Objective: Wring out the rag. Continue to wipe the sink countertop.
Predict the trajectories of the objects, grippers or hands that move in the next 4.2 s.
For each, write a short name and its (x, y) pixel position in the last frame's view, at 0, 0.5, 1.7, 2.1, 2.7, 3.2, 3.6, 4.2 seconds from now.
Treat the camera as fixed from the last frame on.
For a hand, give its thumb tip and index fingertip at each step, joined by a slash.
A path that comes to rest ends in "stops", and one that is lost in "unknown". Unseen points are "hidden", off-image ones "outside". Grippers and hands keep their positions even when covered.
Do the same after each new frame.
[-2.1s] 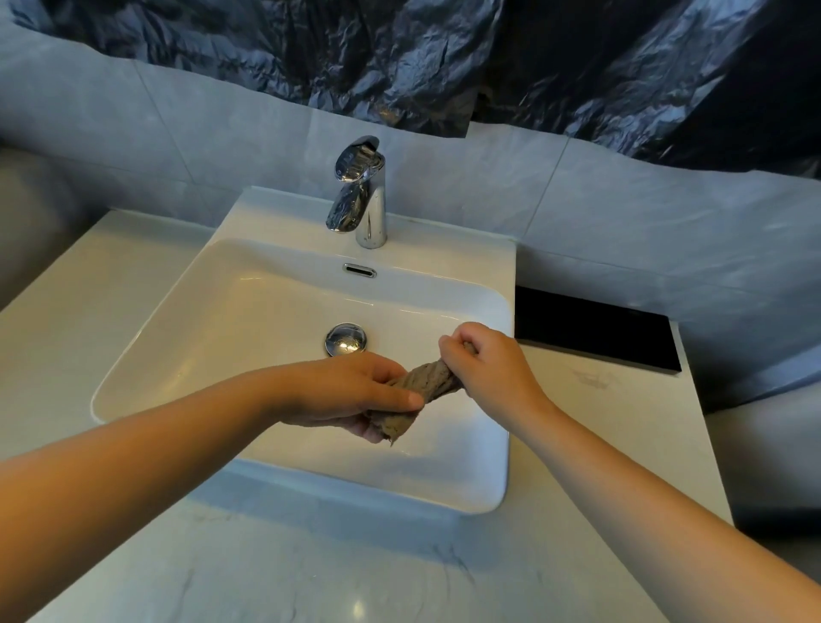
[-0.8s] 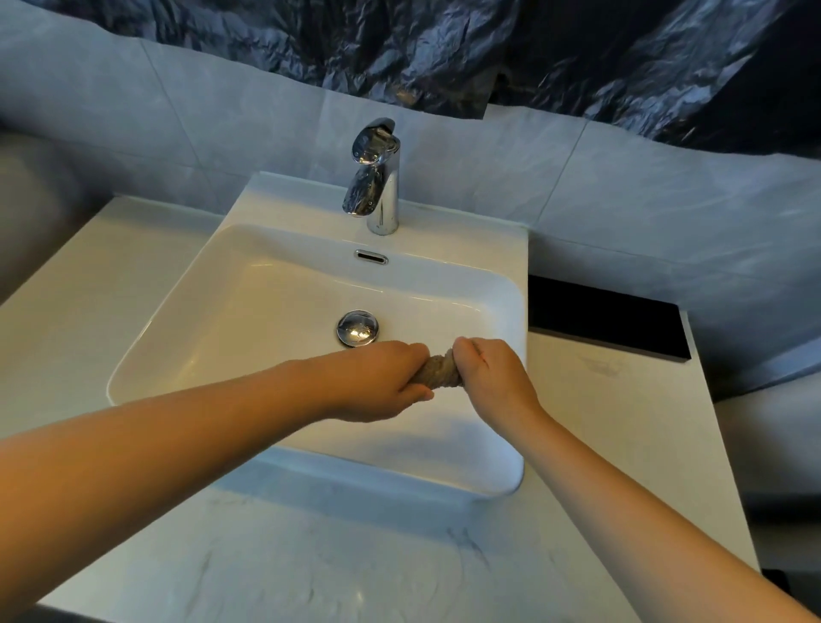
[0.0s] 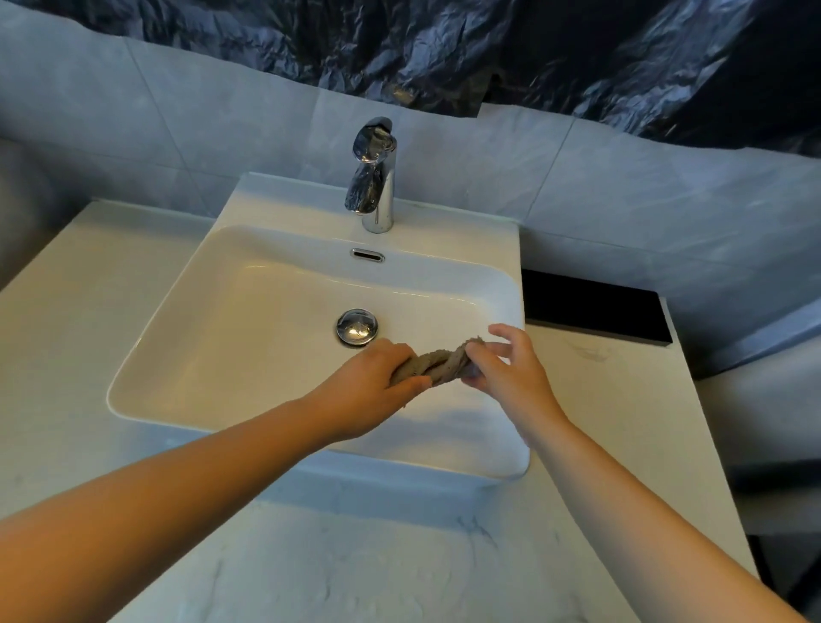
gray-brown rag: (437, 366) (484, 441) (560, 525) (529, 489) (437, 605) (478, 498) (394, 577) (423, 492)
left hand: (431, 374)/(413, 380) (439, 434)/(436, 464) (331, 622)/(325, 547) outside/(326, 554) outside/(330, 549) outside/(332, 545) outside/(287, 569) outside/(233, 565)
right hand: (469, 344)/(480, 332) (509, 419)/(508, 406) (564, 542)/(570, 524) (526, 506)/(535, 486) outside/(443, 608) (485, 514)/(485, 490) (403, 595)/(404, 567) (429, 504)/(428, 481)

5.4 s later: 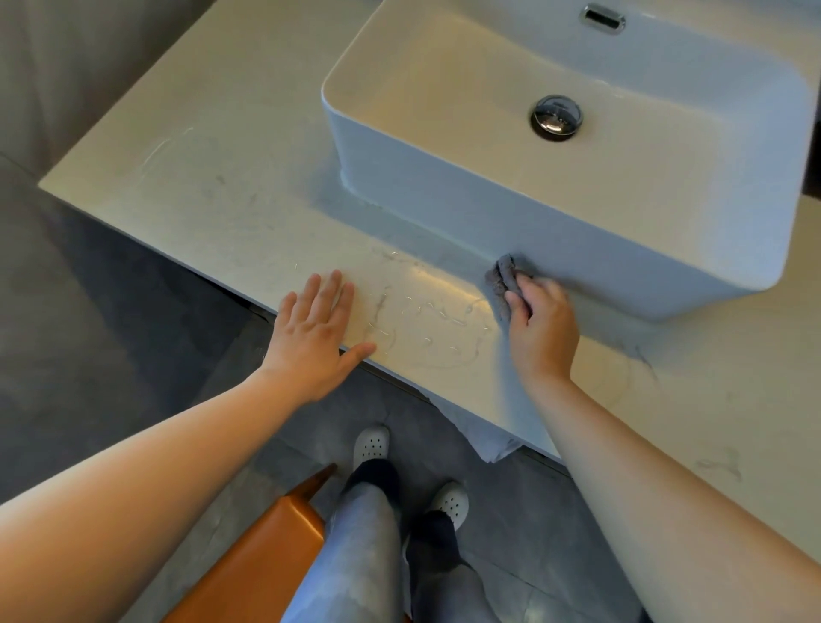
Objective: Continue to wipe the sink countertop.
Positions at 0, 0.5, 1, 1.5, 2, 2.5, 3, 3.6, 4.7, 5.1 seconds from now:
gray-brown rag: (505, 281) (388, 368) (457, 253) (348, 353) (415, 227) (372, 251) (334, 283) (340, 202) (352, 198) (316, 187)
left hand: (372, 339)/(346, 278) (326, 303)/(323, 280) (315, 319)/(290, 262) (296, 313)/(291, 261) (308, 319)/(291, 263) (279, 296)/(272, 259) (248, 283)/(219, 243) (250, 282)/(220, 244) (236, 288)/(221, 243) (224, 271)/(222, 252)
right hand: (514, 294)/(516, 275) (403, 369)/(393, 347) (459, 264)/(467, 250) (358, 360)/(355, 340) (421, 236)/(424, 221) (379, 261)/(382, 245) (340, 290)/(336, 274) (352, 211)/(351, 196) (362, 213)/(365, 196) (326, 201)/(328, 186)

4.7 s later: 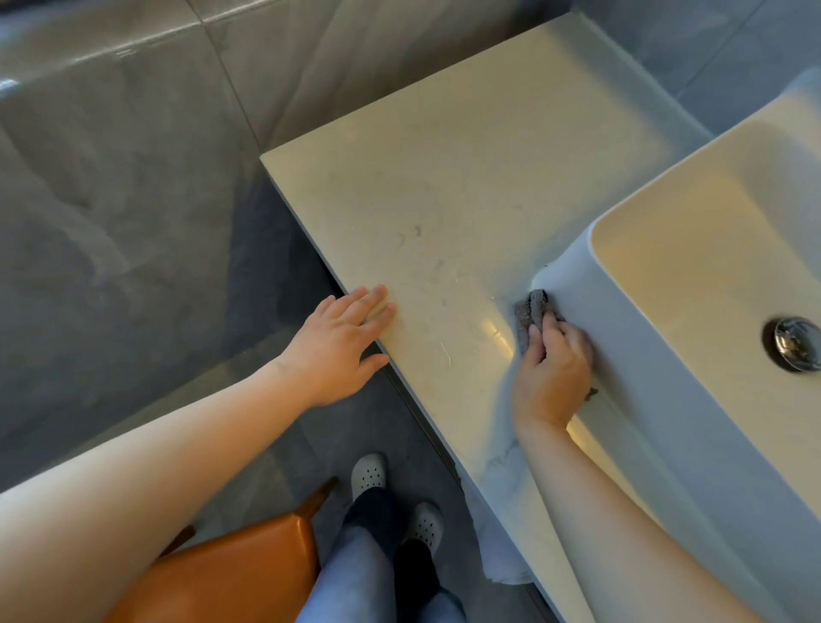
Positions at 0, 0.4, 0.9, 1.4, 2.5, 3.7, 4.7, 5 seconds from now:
gray-brown rag: (534, 311) (503, 281) (404, 377) (517, 278) (551, 65) (556, 18) (602, 43) (566, 61)
left hand: (389, 350)/(394, 296) (388, 331)/(388, 303) (356, 298)/(353, 250) (366, 274)/(365, 254) (441, 51)/(445, 45) (493, 52)/(482, 59) (489, 66)/(482, 56) (493, 61)/(496, 44)
right hand: (538, 332)/(547, 314) (507, 301)/(516, 285) (419, 381)/(406, 363) (518, 256)/(510, 244) (570, 39)/(564, 38) (560, 27)/(566, 17) (608, 49)/(613, 43) (574, 69)/(576, 60)

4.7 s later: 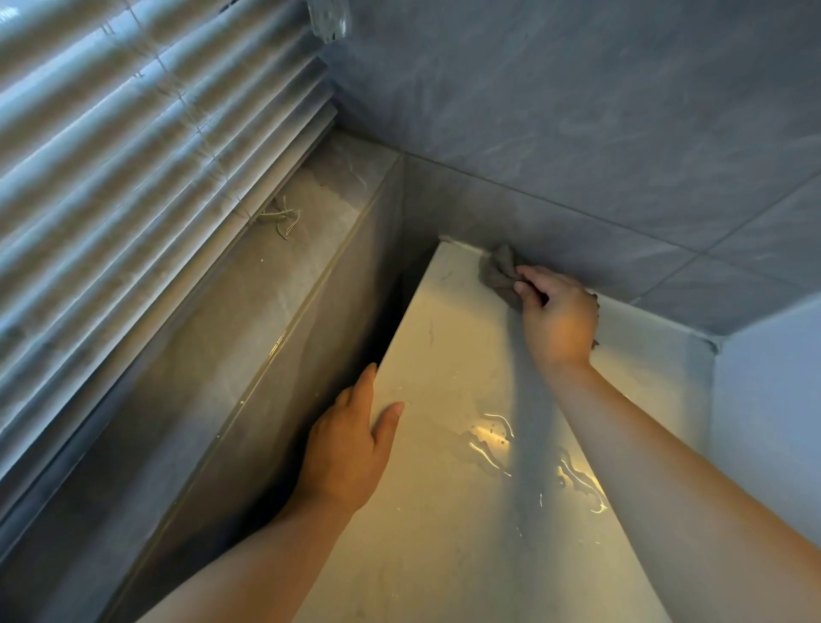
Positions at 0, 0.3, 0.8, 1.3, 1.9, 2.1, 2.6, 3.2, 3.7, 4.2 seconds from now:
gray-brown rag: (507, 275) (486, 335) (565, 283) (546, 314) (614, 328) (623, 312) (611, 353) (681, 365) (654, 380) (579, 481)
left hand: (397, 403)/(371, 364) (401, 404)/(384, 356) (423, 436)/(408, 384) stops
right hand: (521, 284)/(519, 269) (504, 344)/(499, 329) (585, 287)/(580, 270) (566, 323)/(559, 308) (638, 342)/(629, 322) (646, 331)/(647, 311) (626, 377)/(627, 348) (697, 398)/(701, 367) (656, 419)/(672, 388) (600, 519)/(598, 485)

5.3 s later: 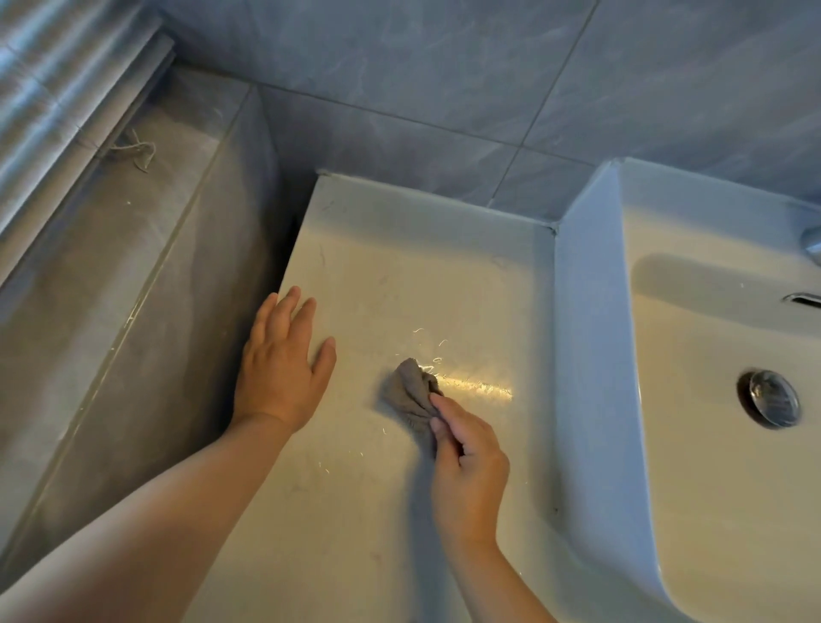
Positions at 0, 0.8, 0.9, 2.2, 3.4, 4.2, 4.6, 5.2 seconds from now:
gray-brown rag: (414, 394) (450, 307) (428, 325) (346, 395) (296, 396) (242, 340) (233, 432) (337, 314)
left hand: (326, 342)/(307, 304) (326, 339)/(308, 305) (326, 340)/(306, 305) (287, 471)/(276, 417) (261, 501)/(256, 444) (246, 535)/(235, 467) (232, 580)/(185, 508) (258, 573)/(209, 495)
right hand: (436, 422)/(432, 392) (462, 333)/(466, 309) (445, 351)/(446, 327) (374, 410)/(361, 388) (318, 405)/(308, 386) (266, 350)/(254, 328) (263, 436)/(245, 420) (348, 318)/(340, 298)

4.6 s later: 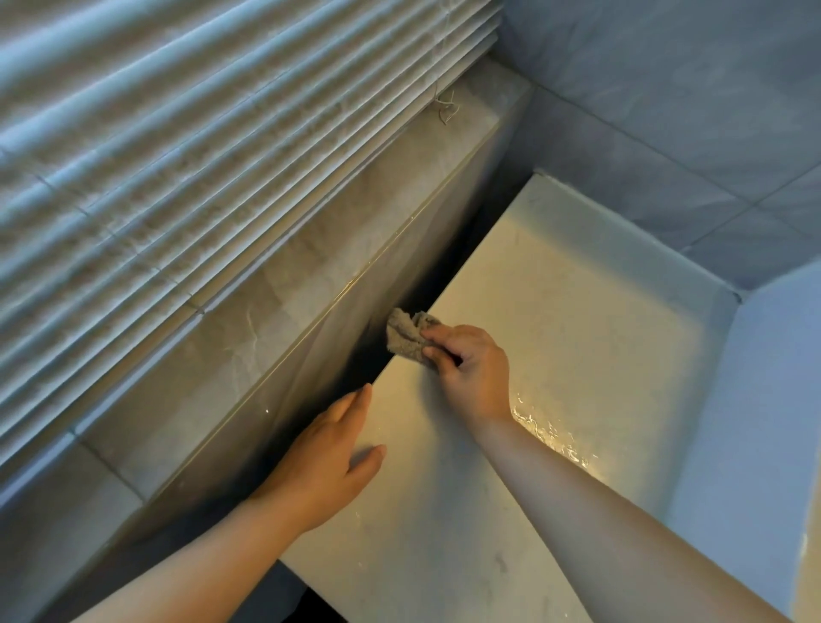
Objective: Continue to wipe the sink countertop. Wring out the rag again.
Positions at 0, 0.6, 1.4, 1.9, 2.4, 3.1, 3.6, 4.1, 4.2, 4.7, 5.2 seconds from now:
gray-brown rag: (412, 337) (533, 281) (468, 373) (505, 405) (562, 515) outside outside outside outside outside outside
left hand: (386, 438)/(367, 372) (411, 441)/(395, 369) (420, 439)/(410, 376) (419, 440)/(413, 379) (563, 554)/(572, 494) outside outside outside outside outside outside
right hand: (431, 351)/(424, 332) (543, 287)/(542, 269) (482, 398)/(481, 376) (511, 424)/(520, 392) (581, 538)/(583, 496) outside outside outside outside outside outside

